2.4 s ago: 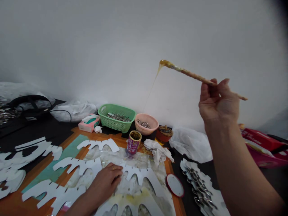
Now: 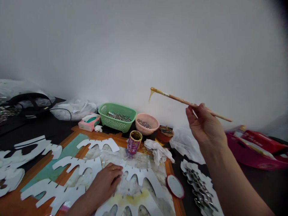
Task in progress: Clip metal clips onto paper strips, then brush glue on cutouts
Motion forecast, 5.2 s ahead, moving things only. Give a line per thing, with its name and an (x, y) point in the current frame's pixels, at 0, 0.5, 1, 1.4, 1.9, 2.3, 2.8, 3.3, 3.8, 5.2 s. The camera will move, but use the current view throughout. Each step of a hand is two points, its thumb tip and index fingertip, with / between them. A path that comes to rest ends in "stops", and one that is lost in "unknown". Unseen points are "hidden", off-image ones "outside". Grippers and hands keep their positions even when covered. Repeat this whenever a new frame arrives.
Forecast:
long wooden glue brush: (190, 104) (181, 124) (168, 155) (165, 164) (165, 168) (168, 171) (178, 179) (186, 184) (192, 186) hidden
right hand: (197, 104)/(204, 109) (189, 124)/(194, 128) (174, 155)/(178, 156) (171, 163)/(175, 164) (170, 168)/(174, 168) (174, 171)/(178, 172) (183, 179)/(187, 180) (190, 183)/(194, 185) (195, 186)/(201, 187) unknown

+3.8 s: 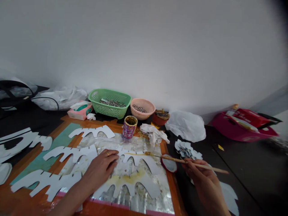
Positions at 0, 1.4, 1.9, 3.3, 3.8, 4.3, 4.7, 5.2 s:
long wooden glue brush: (184, 162) hidden (154, 151) (152, 161) (150, 167) (156, 167) (151, 169) (152, 171)
left hand: (115, 161)/(120, 159) (115, 161)/(121, 161) (115, 163)/(120, 162) stops

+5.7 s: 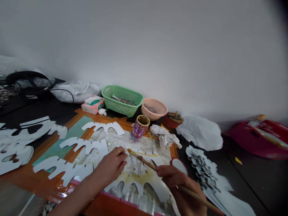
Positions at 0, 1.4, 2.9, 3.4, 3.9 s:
long wooden glue brush: (167, 176) (167, 179) hidden (169, 180) (170, 184)
left hand: (124, 161)/(129, 161) (125, 160)/(129, 160) (131, 170)/(134, 159) stops
right hand: (167, 182)/(170, 189) (180, 199)/(179, 206) unknown

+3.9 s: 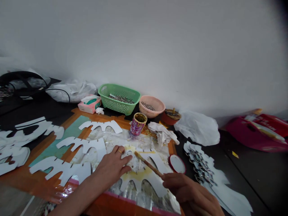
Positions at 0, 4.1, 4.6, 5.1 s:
long wooden glue brush: (166, 179) hidden (186, 181) (194, 183)
left hand: (128, 167)/(132, 157) (132, 160)/(133, 159) stops

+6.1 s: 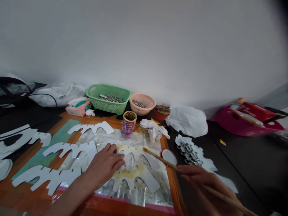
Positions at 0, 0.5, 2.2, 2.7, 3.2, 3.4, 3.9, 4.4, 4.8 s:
long wooden glue brush: (190, 177) (192, 175) hidden hidden (164, 181) (164, 179) (182, 167) (169, 170) (163, 174)
right hand: (189, 182)/(191, 184) (186, 174)/(190, 179) unknown

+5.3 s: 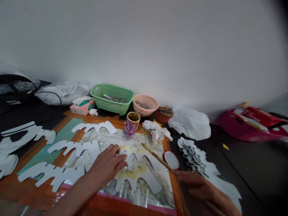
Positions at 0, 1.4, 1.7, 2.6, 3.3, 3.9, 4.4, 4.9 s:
long wooden glue brush: hidden (156, 162) (159, 166) (138, 105) (170, 103) (209, 88) (225, 74) outside
left hand: (125, 161)/(127, 159) (122, 163)/(122, 157) (121, 164)/(121, 158) (117, 167)/(119, 152) (116, 162)/(120, 150) stops

